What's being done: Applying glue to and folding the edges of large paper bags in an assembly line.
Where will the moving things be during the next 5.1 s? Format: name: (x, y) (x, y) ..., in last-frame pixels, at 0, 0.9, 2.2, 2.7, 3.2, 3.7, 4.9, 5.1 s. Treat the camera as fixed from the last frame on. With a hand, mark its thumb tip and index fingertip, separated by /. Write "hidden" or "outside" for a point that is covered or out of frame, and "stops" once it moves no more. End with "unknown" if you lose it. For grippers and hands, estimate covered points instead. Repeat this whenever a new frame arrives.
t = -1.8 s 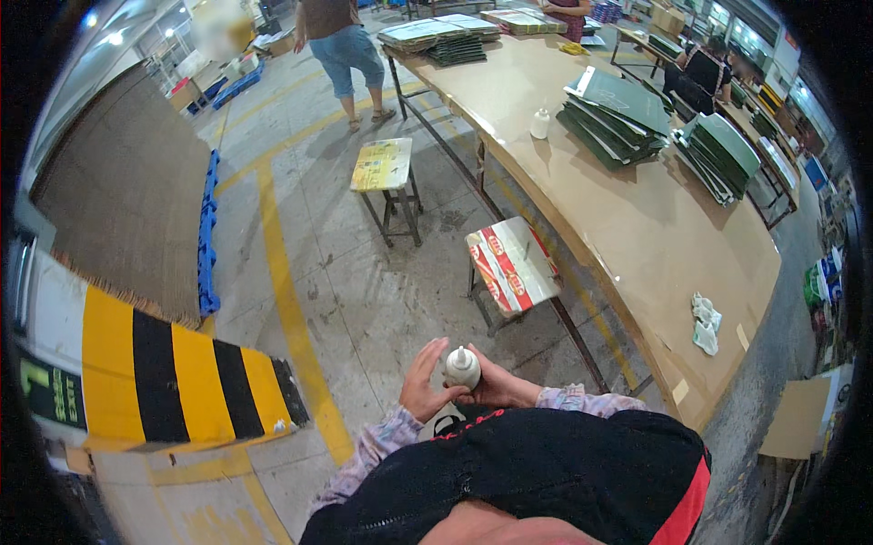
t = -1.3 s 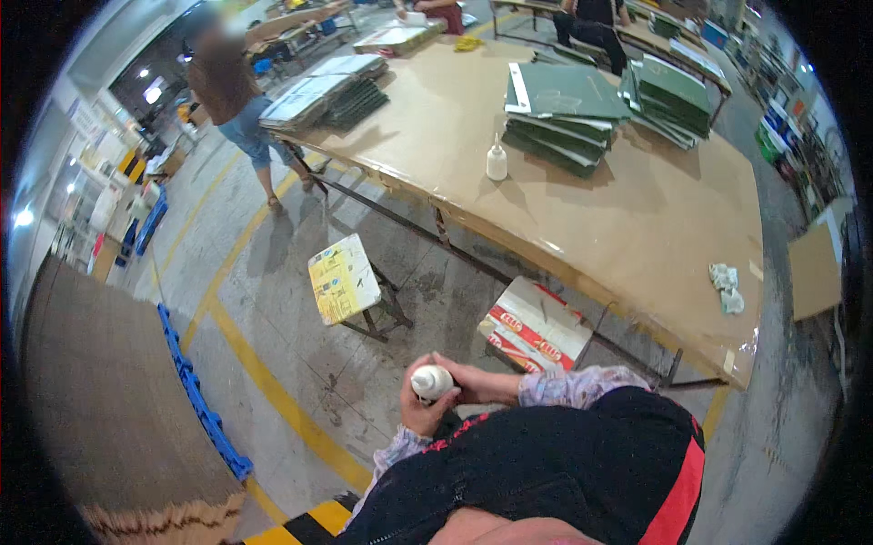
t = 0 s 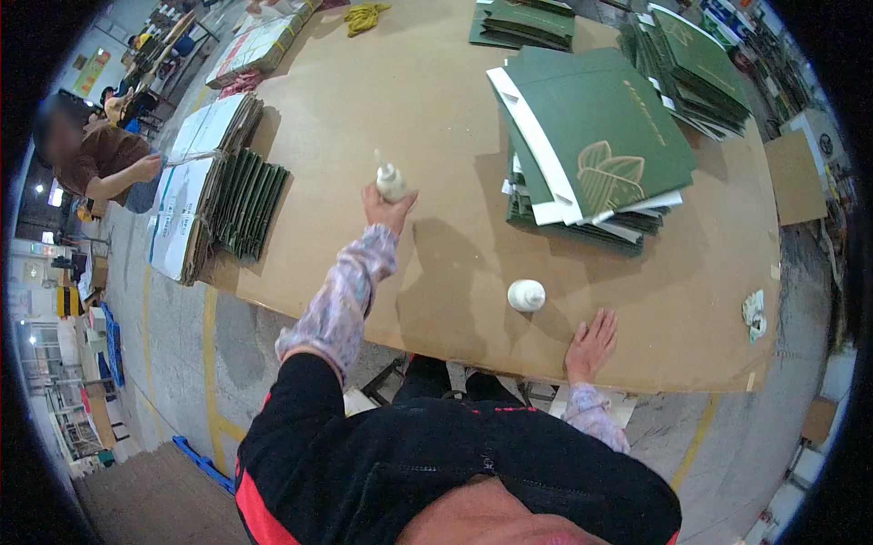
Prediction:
off-white glue bottle with nozzle: (390, 183) (425, 82) (389, 244) (392, 227) (392, 210) (430, 200) (362, 119) (366, 125)
white glue bottle with nozzle: (525, 296) (525, 296) (537, 288) (534, 286) (559, 287) (565, 297) (492, 282) (450, 198)
left hand: (413, 194)/(387, 181) (442, 88)/(428, 82) (405, 253)/(390, 235) (408, 234)/(401, 221) (405, 220)/(395, 202) (440, 215)/(436, 190) (376, 125)/(359, 119) (380, 131)/(362, 123)
right hand: (584, 327)/(604, 311) (598, 345)/(615, 332) (524, 300)/(539, 281) (520, 300)/(539, 274) (541, 292)/(566, 280) (542, 310)/(573, 302) (480, 301)/(506, 279) (450, 222)/(465, 195)

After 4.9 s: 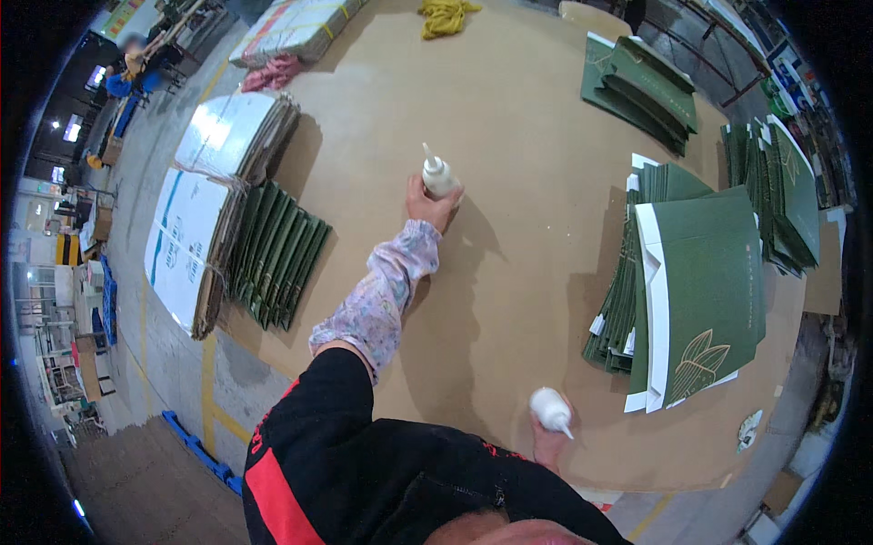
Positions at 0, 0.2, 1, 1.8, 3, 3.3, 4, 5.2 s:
off-white glue bottle with nozzle: (439, 177) (441, 185) (444, 182) (503, 258) (639, 474) (644, 514) (655, 525) (651, 463)
white glue bottle with nozzle: (551, 410) (535, 320) (530, 89) stops
left hand: (458, 191)/(435, 175) (461, 200)/(439, 182) (469, 204)/(445, 177) (524, 269)/(505, 242) (614, 476)/(625, 451) (613, 509)/(625, 497) (619, 518)/(625, 508) (619, 457)/(641, 435)
right hand: (532, 415)/(561, 398) (521, 332)/(545, 306) (531, 122)/(561, 106) (526, 335)/(536, 306) (647, 467)/(655, 447) (660, 493)/(662, 463) (659, 502)/(669, 474) (589, 481)/(619, 480)

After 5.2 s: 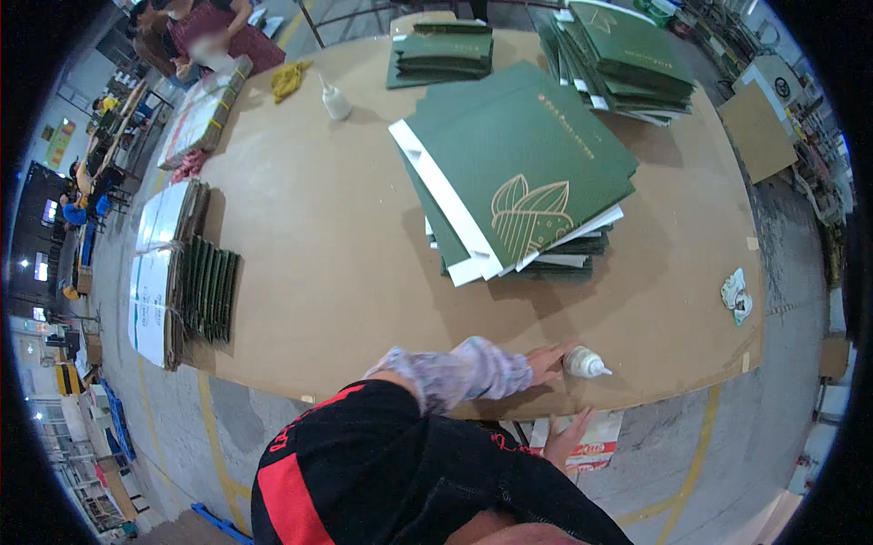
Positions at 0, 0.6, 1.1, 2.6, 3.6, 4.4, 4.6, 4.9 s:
batch of flat green paper bags: (516, 166) (526, 175) (551, 175) (568, 177) (558, 161) (286, 276) (291, 314) (324, 313)
left hand: (564, 378)/(577, 346) (420, 152)/(400, 134) (454, 122)/(445, 113) (488, 122)/(474, 114) (465, 111)/(461, 94) (318, 346)/(342, 337) (248, 328)/(266, 319) (288, 331)/(277, 311)
right hand: (552, 420)/(589, 407) (525, 262)/(525, 260) (544, 251)/(541, 255) (583, 251)/(591, 246) (614, 253)/(632, 242) (248, 351)/(222, 297) (257, 384)/(245, 341) (367, 311)/(390, 281)

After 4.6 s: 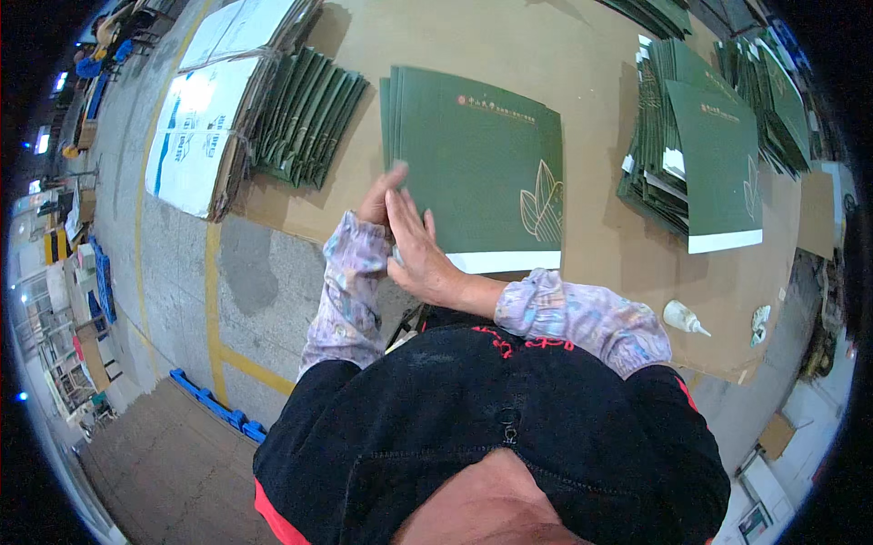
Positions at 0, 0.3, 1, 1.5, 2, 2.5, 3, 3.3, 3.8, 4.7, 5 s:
batch of flat green paper bags: (477, 170) (466, 176) (532, 205) stops
batch of flat green paper bags: (713, 161) (713, 161) (727, 169) (720, 144) (706, 133) (712, 132) (714, 124) (717, 129) (715, 124) (718, 113) (713, 149)
left hand: (385, 172)/(404, 165) (401, 185)/(385, 158) (571, 138)/(566, 125) (659, 140)/(646, 118) (659, 118)/(632, 109) (670, 113)/(637, 108) (673, 99)/(641, 94) (685, 103)/(654, 105) (672, 100)/(635, 91) (671, 81)/(659, 83) (618, 76)/(597, 39)
right hand: (399, 253)/(397, 190) (527, 191)/(556, 170) (697, 247)/(692, 241) (723, 195)/(718, 195) (740, 185)/(737, 198) (745, 179)/(741, 197) (747, 175)/(740, 189) (746, 176)/(740, 189) (744, 174)/(737, 187) (755, 173)/(748, 176) (769, 219)/(767, 213)

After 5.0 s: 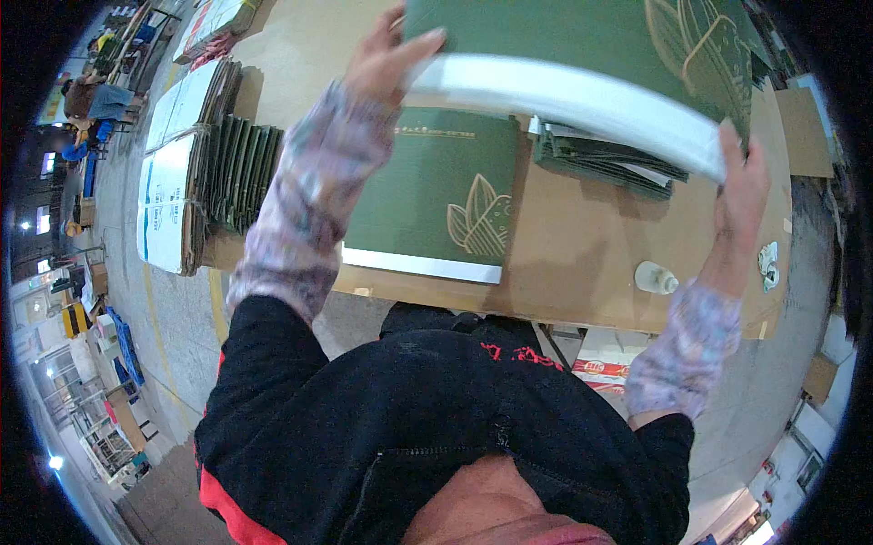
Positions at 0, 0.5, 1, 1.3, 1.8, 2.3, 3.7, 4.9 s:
batch of flat green paper bags: (580, 61) (432, 203) (438, 197) (413, 159) (461, 272) (451, 213) (444, 224) (444, 224)
tied bundle of white cardboard: (177, 161) (177, 161) (177, 161) (177, 161) (177, 161) (177, 161) (193, 179) (173, 166)
left hand: (423, 43)/(408, 18) (358, 240)/(340, 213) (366, 184)/(370, 201) (300, 210)/(304, 195) (367, 269)/(367, 248) (389, 239)/(369, 243) (174, 266)/(185, 263) (275, 250)/(275, 244)
right hand: (705, 118)/(706, 114) (494, 274)/(519, 258) (510, 211)/(515, 211) (511, 198)/(523, 182) (528, 262)/(543, 238) (508, 256)/(529, 249) (234, 160)/(287, 131) (539, 346)/(547, 340)

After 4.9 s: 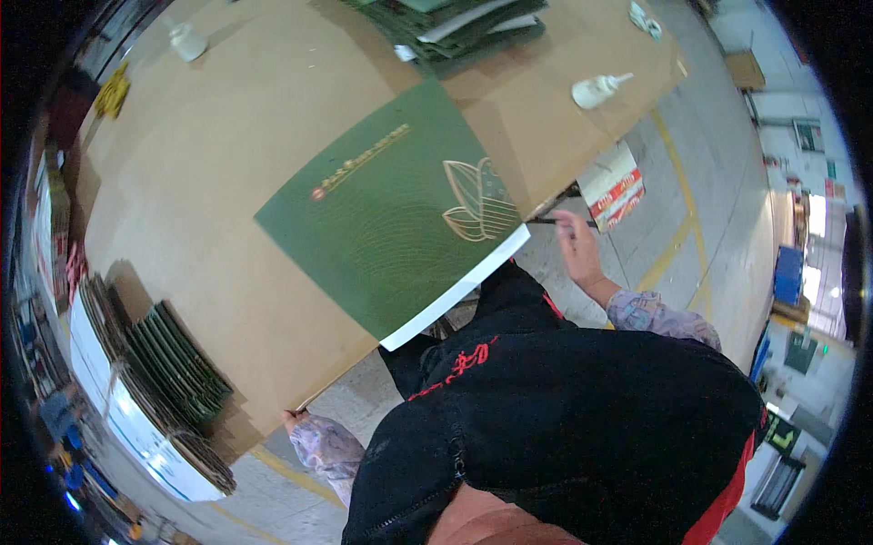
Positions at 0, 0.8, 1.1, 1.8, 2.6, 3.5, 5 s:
batch of flat green paper bags: (396, 211) (396, 211) (396, 211) (396, 211) (384, 225) (287, 247) (287, 247)
left hand: (273, 393)/(268, 389) (317, 362)/(320, 359) (324, 374)/(327, 376) (342, 366)/(313, 366) (388, 306)/(321, 315) (428, 313)/(341, 306) (395, 253)/(336, 248)
right hand: (556, 234)/(555, 223) (434, 220)/(418, 219) (449, 184)/(433, 184) (538, 182)/(526, 183) (445, 177)/(448, 132) (274, 192)/(280, 170) (260, 172)/(285, 181)

